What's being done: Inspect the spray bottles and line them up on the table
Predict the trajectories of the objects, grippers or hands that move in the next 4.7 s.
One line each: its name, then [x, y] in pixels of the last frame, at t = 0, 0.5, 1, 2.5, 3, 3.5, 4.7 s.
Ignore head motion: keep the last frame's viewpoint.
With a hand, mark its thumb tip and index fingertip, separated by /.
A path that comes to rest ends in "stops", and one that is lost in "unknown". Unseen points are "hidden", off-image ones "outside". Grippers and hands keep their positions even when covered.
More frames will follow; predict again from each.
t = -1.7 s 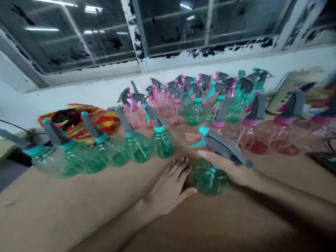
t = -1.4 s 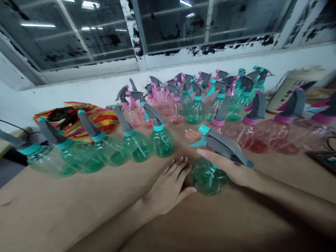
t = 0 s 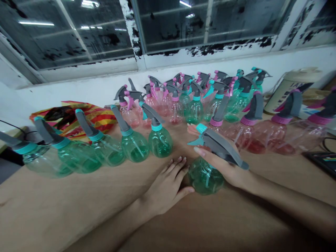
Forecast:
green spray bottle: [208, 165] [208, 165] [208, 168] [187, 141] [184, 134] stops
pink spray bottle: [215, 128] [215, 128] [215, 128] [215, 128] [215, 128] [215, 128] [210, 174]
left hand: [195, 191]/[189, 168] [195, 191]/[189, 167] [195, 191]/[189, 167] [184, 177]/[174, 165] [185, 180]/[176, 165] [187, 183]/[181, 166] [198, 198]/[191, 165]
right hand: [195, 150]/[192, 136] [195, 149]/[191, 145] [195, 152]/[192, 148] [180, 144]/[190, 130] [179, 136]/[191, 120] [219, 139]/[219, 134] [217, 183]/[212, 166]

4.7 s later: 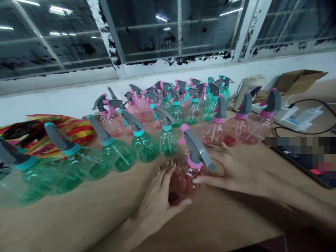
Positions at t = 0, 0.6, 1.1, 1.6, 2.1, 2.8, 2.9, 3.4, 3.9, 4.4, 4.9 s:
pink spray bottle: [190, 172] [184, 177] stops
left hand: [185, 198]/[176, 166] [189, 207]/[178, 168] [189, 212]/[180, 167] [191, 210]/[183, 168] [192, 212]/[183, 171] [194, 214]/[185, 171] [194, 212]/[185, 172] [192, 211]/[184, 170] [192, 213]/[186, 175] [192, 211]/[185, 171] [193, 214]/[185, 174]
right hand: [196, 179]/[192, 164] [178, 176]/[169, 145] [171, 158]/[167, 158] [167, 160]/[165, 158] [170, 162]/[163, 154] [169, 160]/[175, 167] [167, 161]/[167, 161] [169, 164]/[164, 158] [168, 160]/[173, 166] [168, 164]/[165, 159] [169, 163]/[170, 164]

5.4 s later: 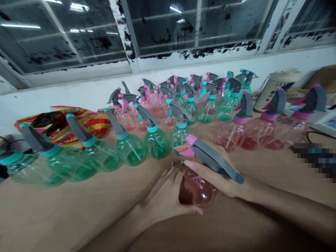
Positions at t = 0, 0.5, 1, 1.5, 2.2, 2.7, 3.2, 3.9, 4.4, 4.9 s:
pink spray bottle: [200, 178] [200, 178] [200, 178] [201, 182] [217, 179] [211, 142] [207, 131] [207, 127] stops
pink spray bottle: [234, 130] [234, 130] [234, 130] [234, 130] [234, 130] [234, 130] [234, 130] [234, 130] [233, 131] [227, 180]
left hand: [206, 217]/[197, 169] [205, 213]/[198, 168] [207, 215]/[198, 170] [207, 218]/[200, 175] [205, 221]/[193, 168] [204, 220]/[193, 170] [202, 216]/[193, 170] [202, 214]/[194, 171] [202, 213]/[193, 171] [203, 207]/[192, 165]
right hand: [186, 165]/[180, 155] [188, 166]/[182, 155] [187, 160]/[190, 164] [190, 176]/[184, 147] [220, 177]/[217, 159] [207, 136]/[212, 124] [203, 126]/[209, 120] [248, 136]/[242, 134] [231, 125]/[241, 124] [227, 187]/[228, 166]

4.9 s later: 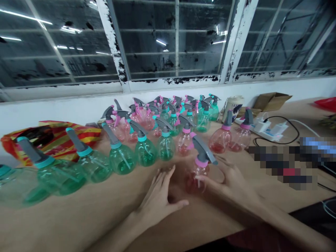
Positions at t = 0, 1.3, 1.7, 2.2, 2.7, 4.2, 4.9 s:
pink spray bottle: [198, 173] [185, 175] [185, 167] [181, 166] [179, 164] stops
left hand: [186, 202]/[176, 168] [189, 219]/[179, 173] [186, 208]/[176, 171] [184, 207]/[175, 173] [184, 204]/[175, 172] unknown
right hand: [199, 178]/[200, 164] [180, 162]/[172, 159] [177, 154]/[175, 154] [174, 156]/[177, 161] [173, 154]/[168, 152] [174, 155]/[171, 152] [174, 153]/[173, 155]

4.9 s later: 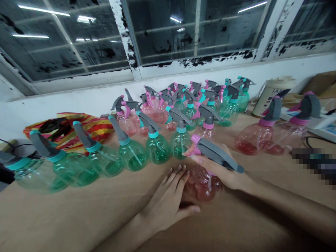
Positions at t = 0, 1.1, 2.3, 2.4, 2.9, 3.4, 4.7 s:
pink spray bottle: [205, 176] [205, 176] [206, 177] [207, 177] [213, 170] [220, 174] [244, 159]
left hand: [202, 213]/[191, 175] [202, 213]/[192, 175] [201, 207]/[191, 176] [199, 207]/[191, 176] [201, 199]/[192, 170] [199, 198]/[194, 168] [197, 192]/[191, 170]
right hand: [193, 158]/[192, 159] [193, 158]/[189, 155] [195, 159]/[191, 157] [195, 159]/[191, 156] [203, 150]/[200, 149] [207, 154]/[219, 163] [245, 159]/[246, 147]

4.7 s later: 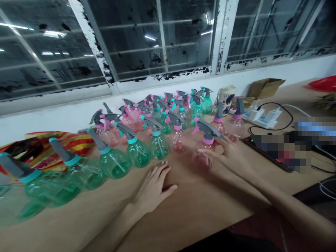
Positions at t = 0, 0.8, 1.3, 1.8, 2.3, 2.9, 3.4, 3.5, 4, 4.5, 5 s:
pink spray bottle: [205, 150] [196, 131] stops
pink spray bottle: [217, 127] [217, 127] [217, 127] [216, 130] [201, 158] [166, 173] [167, 174] [168, 173] [168, 164] stops
left hand: [176, 186]/[171, 168] [173, 186]/[171, 168] [172, 185]/[170, 167] [172, 184]/[170, 167] [173, 187]/[170, 166] [175, 193]/[163, 161] [176, 201]/[166, 162] [173, 199]/[166, 166] [171, 195]/[166, 170] [170, 192]/[166, 170] [168, 191]/[166, 171]
right hand: [202, 150]/[205, 141] [192, 128]/[200, 121] [220, 128]/[222, 126] [214, 125]/[221, 123] [202, 158]/[202, 150] [167, 180]/[162, 165] [158, 163]/[151, 161] [161, 162]/[152, 158] [158, 153]/[156, 152] [156, 153]/[157, 156] [160, 155]/[157, 154]

